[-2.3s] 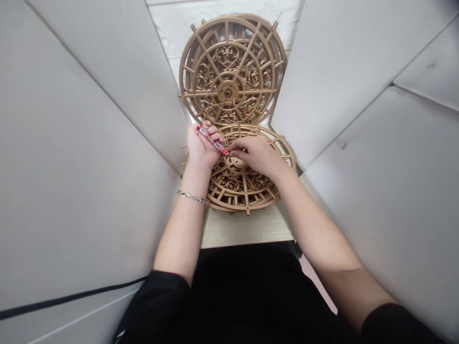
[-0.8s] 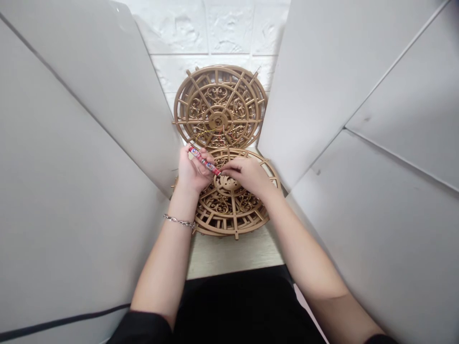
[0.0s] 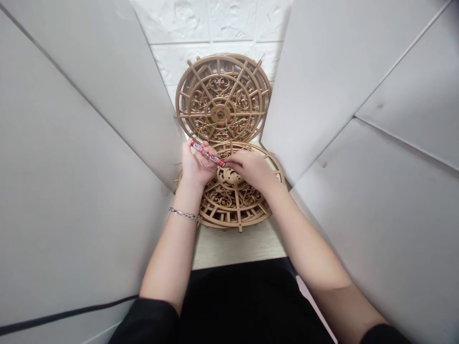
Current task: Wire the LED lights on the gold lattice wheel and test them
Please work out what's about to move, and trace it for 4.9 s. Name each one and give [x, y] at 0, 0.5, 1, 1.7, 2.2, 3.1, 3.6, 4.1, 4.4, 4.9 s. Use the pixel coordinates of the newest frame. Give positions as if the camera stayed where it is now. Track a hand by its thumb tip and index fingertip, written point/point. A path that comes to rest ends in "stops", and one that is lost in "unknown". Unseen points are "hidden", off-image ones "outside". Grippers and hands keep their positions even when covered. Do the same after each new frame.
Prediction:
left hand: [194, 137]/[203, 144] [194, 138]/[202, 143] [190, 142]/[196, 145] [191, 142]/[195, 145] [189, 141]/[195, 145] [192, 141]/[194, 149] [193, 141]/[195, 150] [192, 139]/[195, 151] [194, 140]/[195, 151] [202, 137]/[207, 144]
right hand: [226, 164]/[223, 165] [225, 164]/[221, 164] [267, 135]/[260, 140] [237, 179]/[229, 175] [286, 117]/[265, 124] [217, 171]/[224, 179] [217, 170]/[225, 179] [220, 170]/[218, 174] [219, 170]/[218, 174] [232, 164]/[229, 165]

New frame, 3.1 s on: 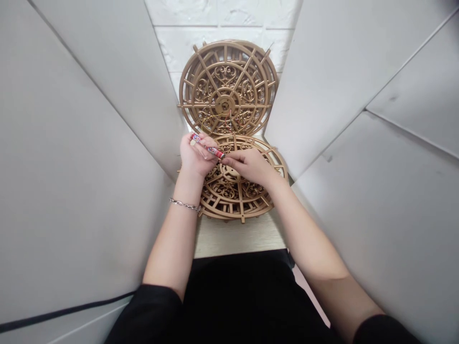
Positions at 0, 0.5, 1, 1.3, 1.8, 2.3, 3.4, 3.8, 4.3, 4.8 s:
pair of red batteries: [208, 146] [208, 147] [208, 147] [209, 147] [219, 143] stops
left hand: [196, 131]/[198, 138] [196, 130]/[198, 139] [196, 129]/[198, 140] [198, 129]/[199, 141] [207, 127]/[212, 133] [202, 123]/[209, 129] [203, 125]/[211, 131] stops
right hand: [221, 161]/[227, 170] [222, 160]/[228, 170] [224, 160]/[221, 165] [223, 160]/[221, 165] [236, 155]/[233, 156] [237, 150]/[236, 155] [239, 151]/[241, 155] [239, 151]/[239, 151] stops

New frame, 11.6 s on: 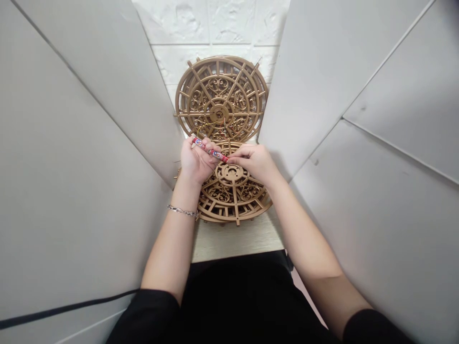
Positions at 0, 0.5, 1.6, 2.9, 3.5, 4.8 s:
pair of red batteries: [211, 150] [209, 149] [208, 151] [191, 152] [189, 171] [222, 171]
gold lattice wheel with LEDs and wires: [232, 175] [232, 175] [232, 175] [228, 169] [229, 46] hidden
left hand: [197, 135]/[202, 143] [194, 135]/[198, 143] [201, 140]/[200, 145] [175, 123]/[179, 146] [156, 140]/[175, 174] [231, 155]/[225, 176]
right hand: [228, 161]/[226, 161] [226, 162]/[227, 163] [222, 160]/[231, 162] [265, 139]/[263, 135] outside unknown

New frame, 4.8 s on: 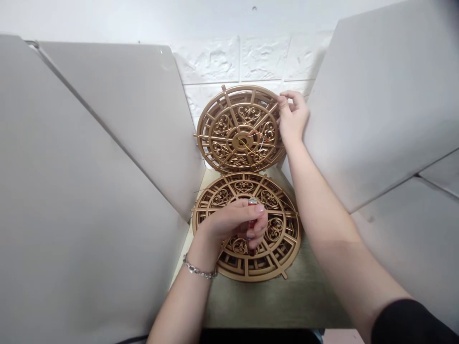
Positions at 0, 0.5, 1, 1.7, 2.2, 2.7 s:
pair of red batteries: [252, 226] [238, 208] [224, 194] [216, 201] [220, 188] [231, 218]
left hand: [265, 208]/[256, 231] [239, 177]/[249, 196] [217, 168]/[231, 174] [225, 171]/[231, 190] [223, 189]/[218, 192] [258, 205]/[250, 222]

